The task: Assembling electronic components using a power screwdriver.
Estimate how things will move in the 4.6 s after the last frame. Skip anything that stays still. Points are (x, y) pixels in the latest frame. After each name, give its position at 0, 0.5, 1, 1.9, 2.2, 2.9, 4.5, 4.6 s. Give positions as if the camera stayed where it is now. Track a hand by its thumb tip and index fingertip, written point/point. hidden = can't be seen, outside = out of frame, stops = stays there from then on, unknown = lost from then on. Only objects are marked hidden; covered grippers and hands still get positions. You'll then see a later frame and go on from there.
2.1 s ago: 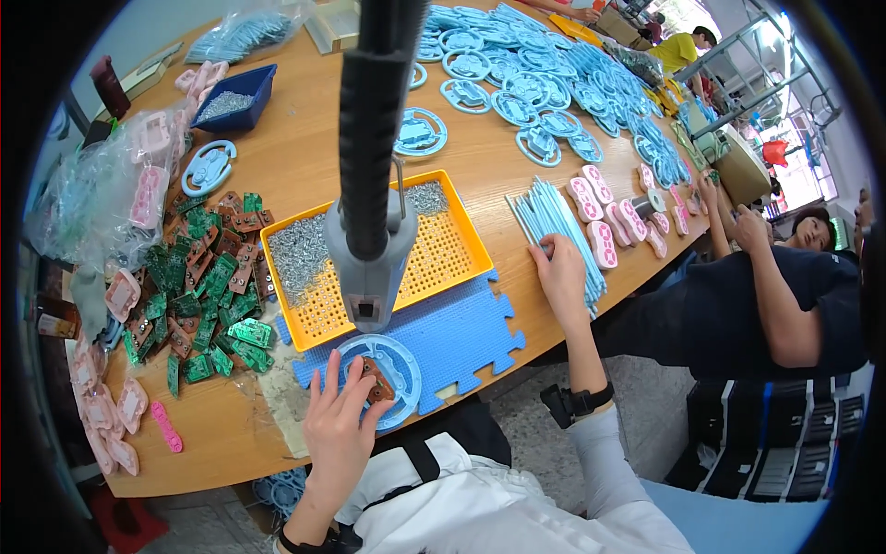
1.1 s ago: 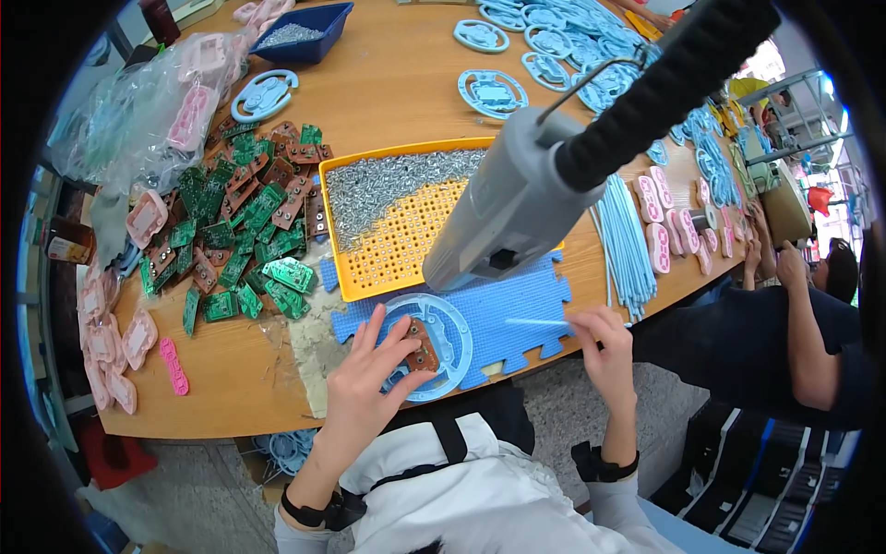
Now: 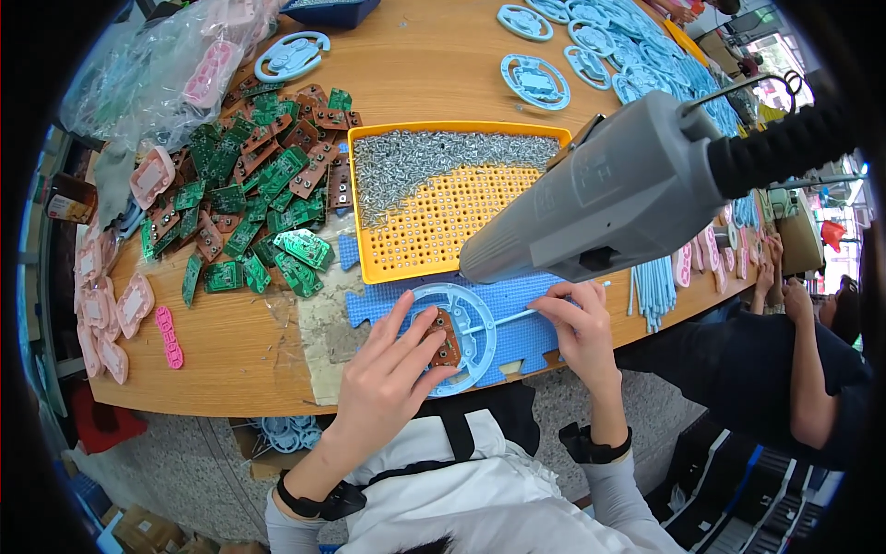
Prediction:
gray power screwdriver: (602, 194) (602, 194) (603, 204) (655, 256) (643, 253) (662, 318) (656, 279) (657, 271)
right hand: (547, 312)/(539, 306) (535, 311)/(525, 304) (515, 283)/(559, 205) (694, 319)/(614, 193) (658, 334)/(603, 192) (699, 403)/(667, 251) (711, 356)/(643, 213) (711, 339)/(640, 194)

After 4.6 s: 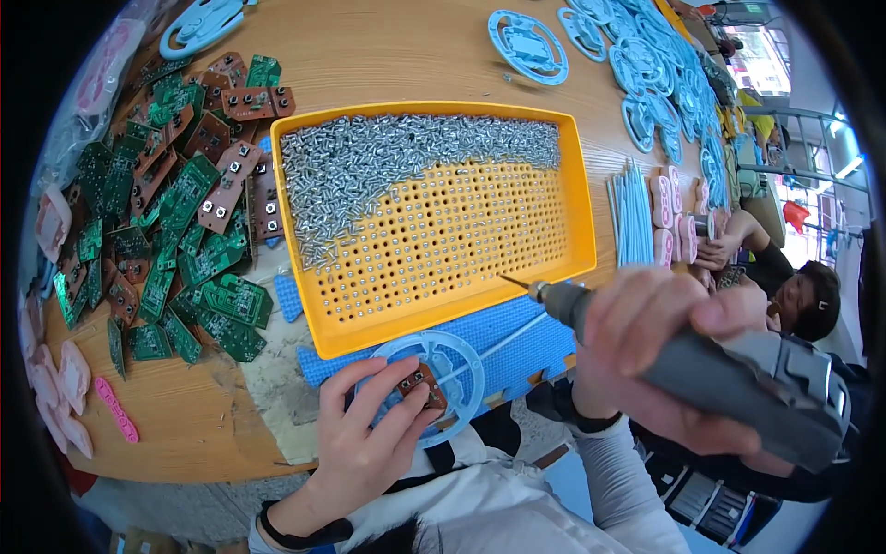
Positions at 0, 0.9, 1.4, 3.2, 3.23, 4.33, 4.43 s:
gray power screwdriver: (699, 363) (695, 380) (575, 525) (685, 326) (684, 326) (602, 519) (599, 521)
left hand: (424, 414)/(420, 391) (423, 409)/(420, 390) (427, 409)/(424, 390) (434, 401)/(430, 380) stops
right hand: (742, 474)/(726, 302) (749, 496)/(733, 340) outside/(551, 538) (727, 420)/(672, 246) (726, 421)/(672, 247) (557, 533)/(571, 506) (548, 537)/(566, 511)

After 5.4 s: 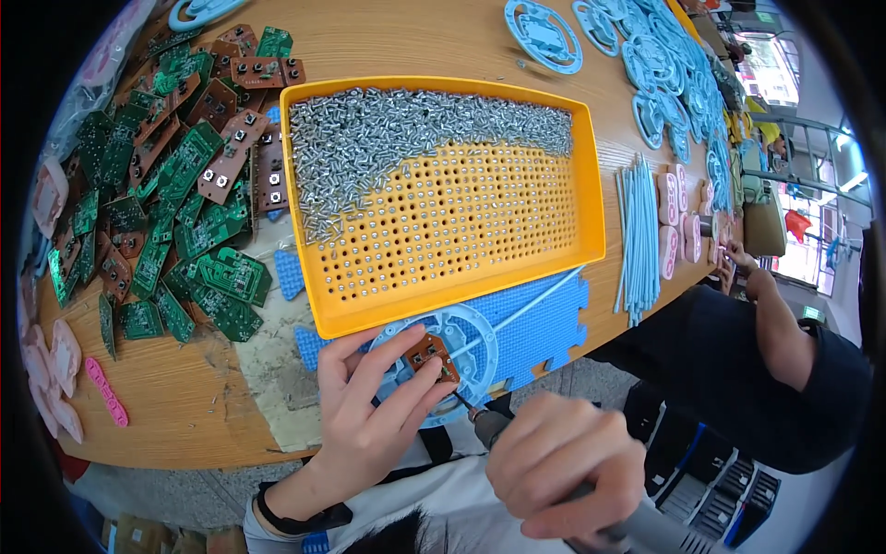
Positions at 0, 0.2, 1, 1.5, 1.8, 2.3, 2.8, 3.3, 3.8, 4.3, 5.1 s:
gray power screwdriver: (602, 501) (610, 507) (703, 320) (712, 342) (635, 498) (559, 533) (577, 527) (744, 397) (710, 346) stops
light blue steering wheel back shell: (440, 363) (440, 363) (441, 363) (443, 363) (440, 362) (437, 363) (436, 365) (434, 387) (417, 384) (429, 388) (436, 365)
brown circuit board: (431, 360) (431, 360) (431, 359) (437, 358) (436, 359) (436, 355) (438, 356) (426, 378) (405, 377) (414, 381) (415, 380)
right hand: (547, 547)/(536, 527) (595, 550)/(564, 544) (746, 419)/(700, 240) (757, 470)/(733, 291) (628, 537)/(671, 482) (532, 541)/(545, 470) (535, 533)/(507, 470) (704, 470)/(626, 315) (609, 105)/(622, 94) (628, 67)/(628, 67) (592, 47)/(623, 53)

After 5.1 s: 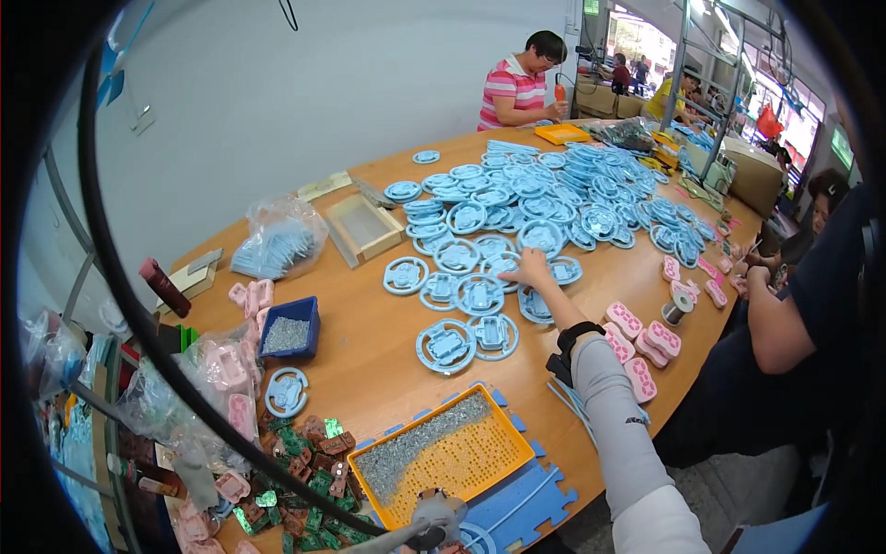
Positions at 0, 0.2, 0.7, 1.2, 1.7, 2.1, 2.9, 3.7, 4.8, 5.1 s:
gray power screwdriver: (436, 519) (436, 519) (436, 519) (436, 519) (436, 519) (436, 519) (436, 519) (436, 519) (433, 520) (485, 513)
thin light blue rod: (521, 503) (521, 503) (521, 503) (521, 503) (521, 503) (521, 503) hidden hidden (448, 539) (469, 513)
light blue steering wheel back shell: (468, 542) (459, 549) (448, 553) (436, 551) (454, 550) (452, 553) (449, 552) outside outside (446, 553)
light blue steering wheel front cover: (504, 269) (511, 266) (517, 540) outside (460, 548) (459, 549) (456, 549) outside outside outside
left hand: outside/(451, 548) (457, 553)/(452, 546) outside/(454, 553) outside outside/(433, 546) outside/(434, 543) outside/(444, 531) outside outside outside
right hand: (505, 275)/(528, 253) (502, 271)/(517, 251) (527, 519)/(512, 496) outside/(448, 538) outside/(442, 538) outside/(443, 539) outside/(422, 534) outside (448, 537)/(443, 478) (518, 548)/(471, 492)

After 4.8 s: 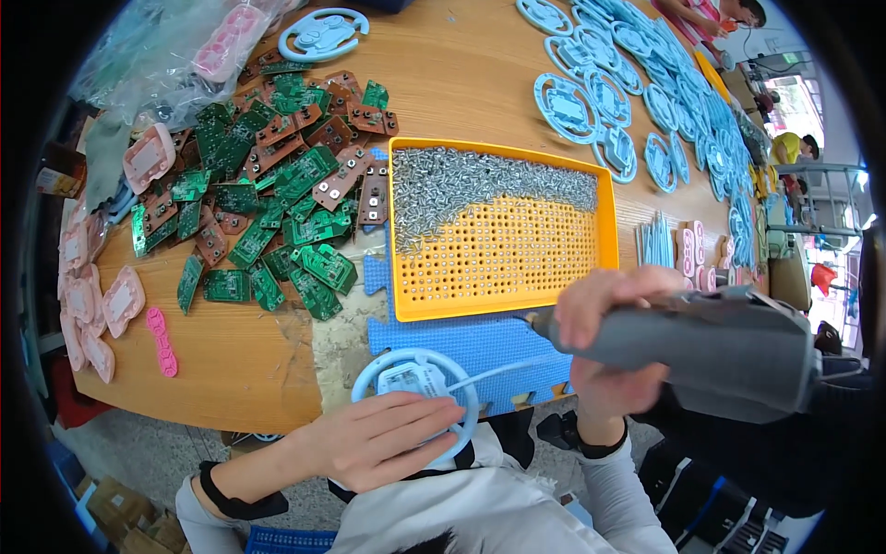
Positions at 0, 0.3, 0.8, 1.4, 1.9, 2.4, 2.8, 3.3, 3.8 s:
gray power screwdriver: (685, 349) (722, 368) (685, 319) (663, 310) (684, 373) (642, 380) (628, 372) (669, 366) (678, 292)
thin light blue rod: (501, 368) (540, 336) (551, 325) (561, 310) stops
light blue steering wheel back shell: (415, 402) (456, 385) (493, 355) stops
light blue steering wheel front cover: (415, 409) (455, 392) (492, 365) (492, 368) stops
left hand: (419, 445)/(445, 425) (472, 439)/(492, 415) (490, 413)/(522, 377) (500, 426)/(525, 378) (498, 423)/(520, 384) (495, 428)/(519, 386) (493, 431)/(518, 388) (490, 423)/(513, 384) (492, 421)/(517, 383)
right hand: (649, 391)/(625, 266) (780, 441)/(740, 324) (707, 405)/(653, 263) (683, 402)/(637, 259) (707, 451)/(707, 340) (618, 399)/(618, 367) (602, 392)/(592, 363) (654, 396)/(652, 372) (712, 366)/(654, 241)

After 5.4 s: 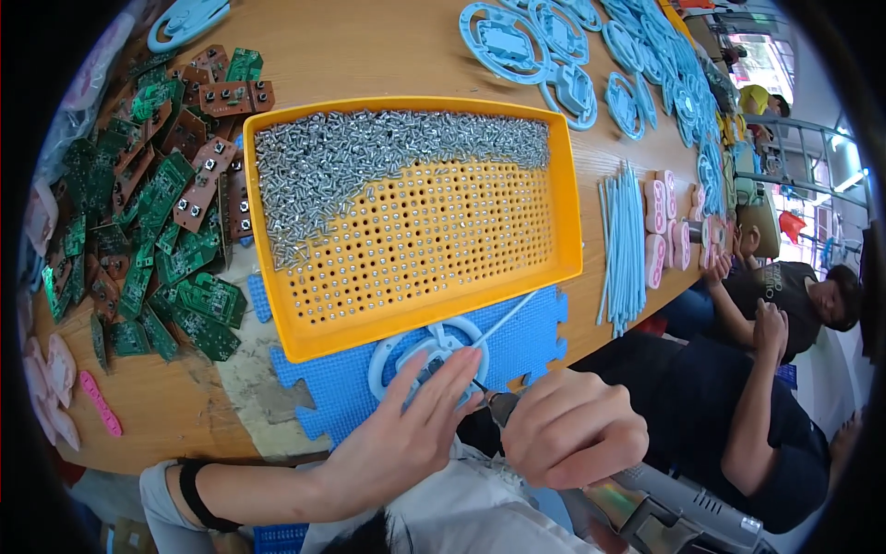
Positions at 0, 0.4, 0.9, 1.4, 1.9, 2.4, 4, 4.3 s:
gray power screwdriver: (623, 485) (679, 454) (684, 331) (704, 394) (555, 507) (511, 518) (659, 404) (560, 537)
left hand: (441, 427)/(457, 393) (440, 438)/(464, 400) (441, 431)/(470, 392) (450, 431)/(477, 393) (446, 442)/(469, 387) (439, 434)/(454, 389) (451, 438)/(467, 389) (452, 447)/(468, 396)
right hand: (565, 513)/(554, 479) (674, 503)/(678, 468) (700, 430)/(670, 262) (736, 506)/(752, 332) (501, 515)/(484, 467) outside/(415, 468) (684, 533)/(682, 343) outside

